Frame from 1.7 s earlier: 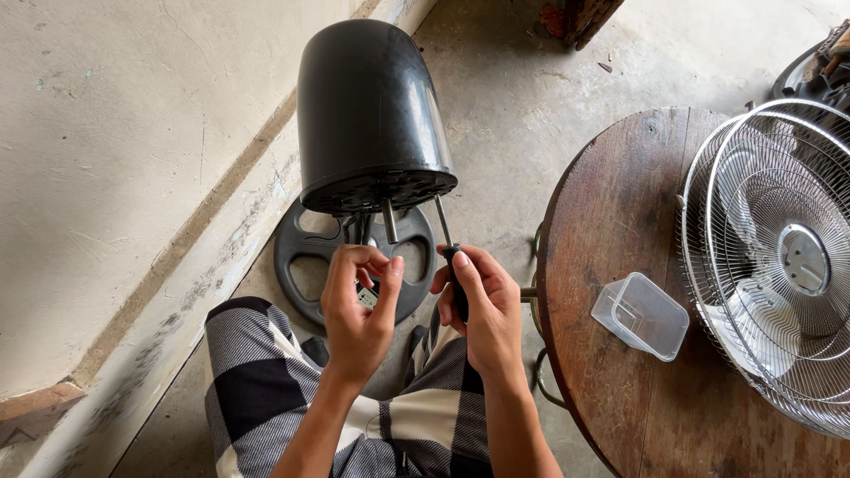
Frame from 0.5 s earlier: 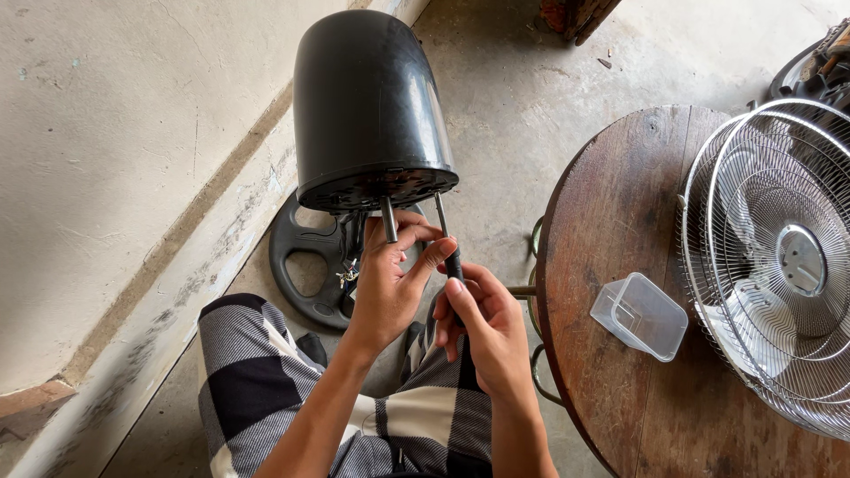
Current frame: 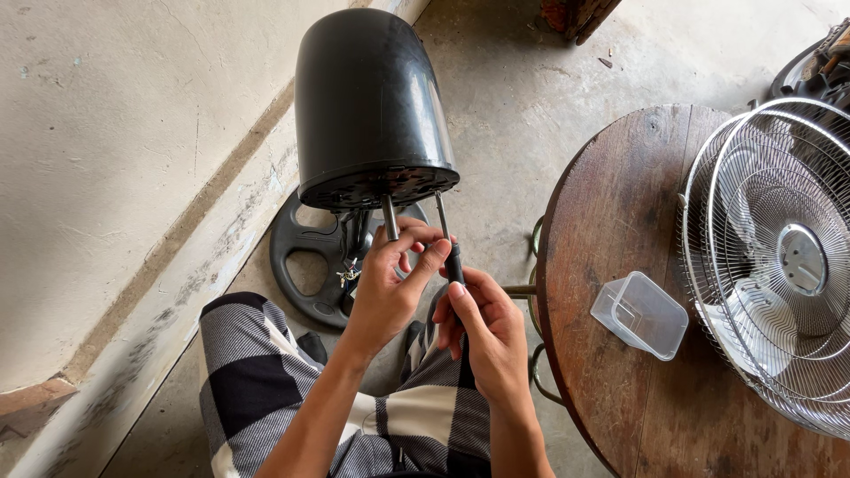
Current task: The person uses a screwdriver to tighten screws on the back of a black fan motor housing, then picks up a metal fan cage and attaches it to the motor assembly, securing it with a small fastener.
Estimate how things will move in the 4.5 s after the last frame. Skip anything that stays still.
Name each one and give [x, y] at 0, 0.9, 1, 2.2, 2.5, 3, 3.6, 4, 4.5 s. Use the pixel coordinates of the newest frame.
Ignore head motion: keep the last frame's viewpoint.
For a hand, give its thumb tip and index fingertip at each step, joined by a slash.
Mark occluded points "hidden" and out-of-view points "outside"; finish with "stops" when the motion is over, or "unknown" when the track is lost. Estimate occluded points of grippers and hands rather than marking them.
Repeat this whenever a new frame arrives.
left hand: [445, 249]/[449, 246] [454, 259]/[448, 263] [455, 259]/[445, 261] [450, 257]/[446, 262] [439, 252]/[458, 253] [449, 256]/[445, 260] [416, 276]/[395, 279] [429, 254]/[425, 155] [421, 235]/[430, 159]
right hand: [457, 288]/[443, 269] [450, 304]/[453, 283] [453, 301]/[453, 284] [454, 305]/[453, 287] [461, 303]/[454, 286] [472, 295]/[441, 289] [462, 272]/[441, 261] [457, 256]/[442, 256] [462, 255]/[437, 260]

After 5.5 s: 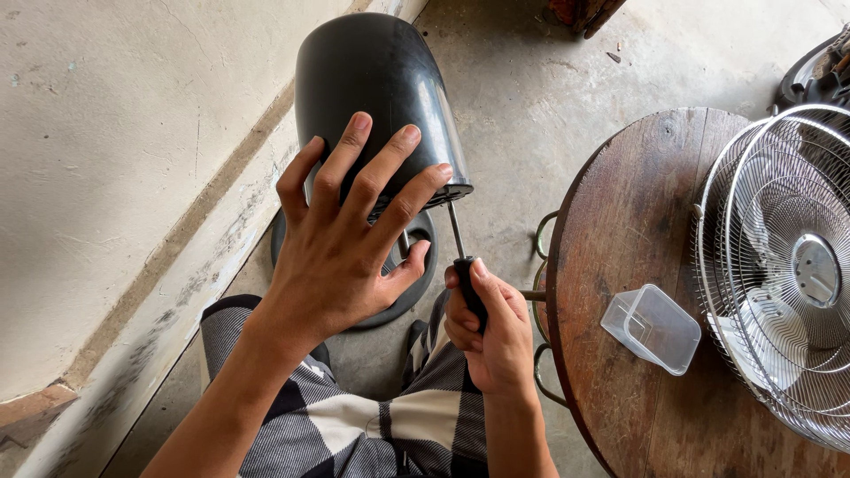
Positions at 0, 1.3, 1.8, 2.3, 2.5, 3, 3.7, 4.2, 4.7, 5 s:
right hand: [484, 266]/[449, 283] [460, 276]/[462, 264] [474, 269]/[446, 265] [460, 275]/[460, 259] [460, 276]/[462, 263] [475, 268]/[450, 260] [460, 275]/[466, 260] [466, 272]/[458, 262] [477, 266]/[448, 263] [481, 262]/[448, 264]

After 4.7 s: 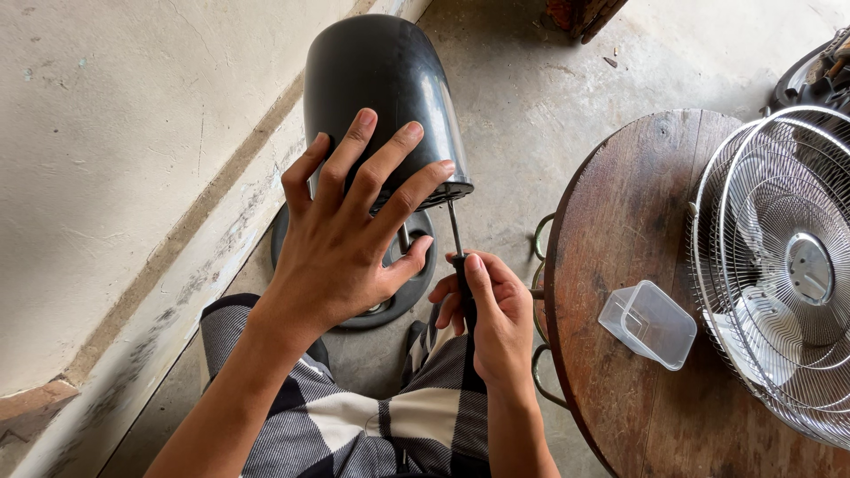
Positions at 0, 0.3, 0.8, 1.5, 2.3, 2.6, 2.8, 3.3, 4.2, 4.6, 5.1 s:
left hand: [429, 243]/[446, 172] [429, 243]/[447, 171] [427, 242]/[445, 169] [427, 242]/[444, 170] [433, 252]/[402, 196] [419, 279]/[373, 261] [439, 289]/[427, 275] [463, 285]/[453, 274] [449, 268]/[451, 260] [447, 267]/[449, 258] [413, 241]/[422, 260]
right hand: [477, 261]/[449, 258] [481, 256]/[448, 259] [483, 255]/[447, 261] [487, 255]/[450, 262] [481, 275]/[454, 264] [468, 298]/[470, 262] [464, 307]/[469, 266] [460, 311]/[469, 268] [456, 314]/[455, 287] [454, 314]/[460, 287] [464, 310]/[457, 287]

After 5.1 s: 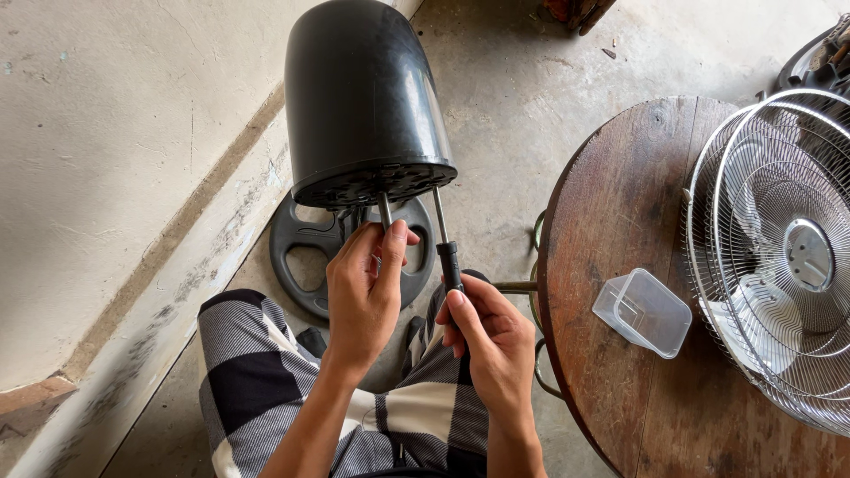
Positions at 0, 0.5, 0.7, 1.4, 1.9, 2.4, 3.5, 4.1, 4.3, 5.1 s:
left hand: [400, 227]/[411, 247] [398, 228]/[415, 247] [418, 239]/[427, 243] [446, 257]/[451, 261] [436, 251]/[457, 254] [438, 251]/[450, 256] [435, 254]/[452, 253] [419, 252]/[449, 257] [421, 251]/[445, 257] [429, 254]/[445, 258]
right hand: [454, 297]/[447, 275] [455, 294]/[442, 277] [466, 290]/[439, 279] [459, 301]/[440, 293] [458, 304]/[440, 299] [464, 297]/[435, 300] [445, 312]/[431, 305] [434, 314]/[425, 316] [435, 313]/[421, 317] [440, 314]/[416, 318]

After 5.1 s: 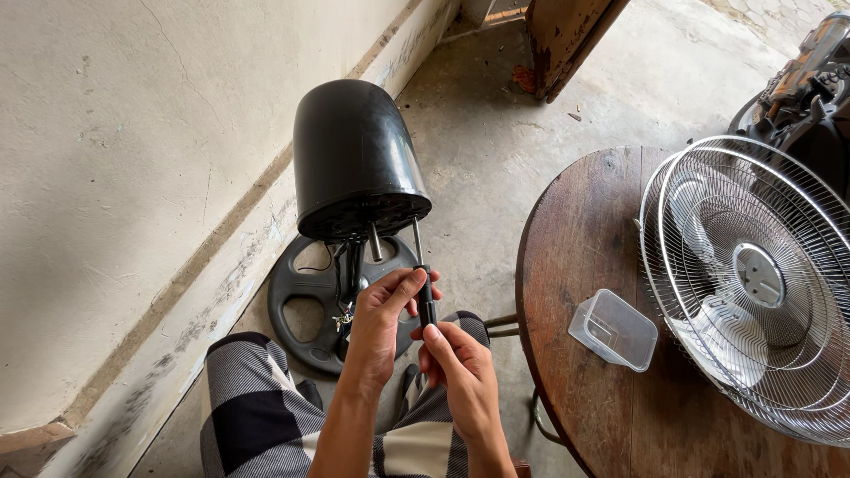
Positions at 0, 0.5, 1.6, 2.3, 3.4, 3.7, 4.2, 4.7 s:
right hand: [433, 329]/[413, 335] [438, 326]/[414, 335] [442, 326]/[420, 338] [452, 322]/[422, 340] [435, 334]/[428, 344] [442, 331]/[426, 344] [446, 330]/[425, 346] [453, 328]/[425, 345]

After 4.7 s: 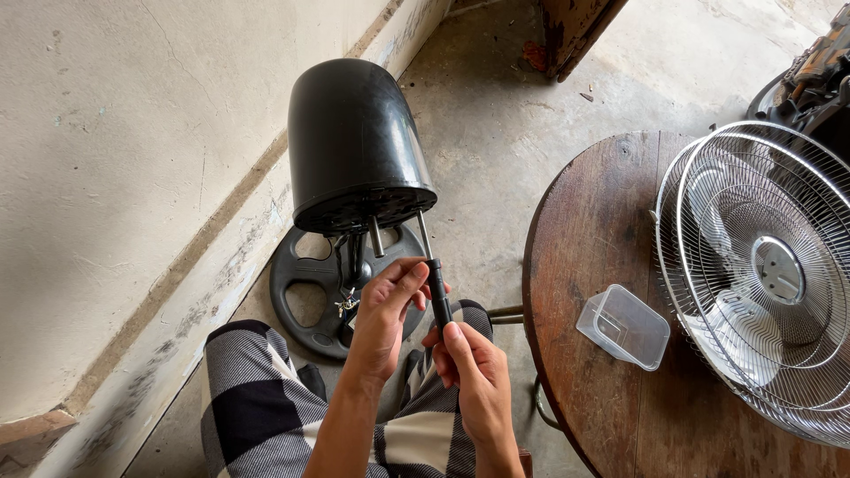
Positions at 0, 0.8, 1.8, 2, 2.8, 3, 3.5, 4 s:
right hand: [454, 326]/[426, 342] [455, 324]/[428, 340] [456, 324]/[425, 341] [440, 333]/[430, 340] [441, 331]/[424, 341] [442, 331]/[425, 342] [439, 333]/[426, 342] [439, 338]/[431, 335]

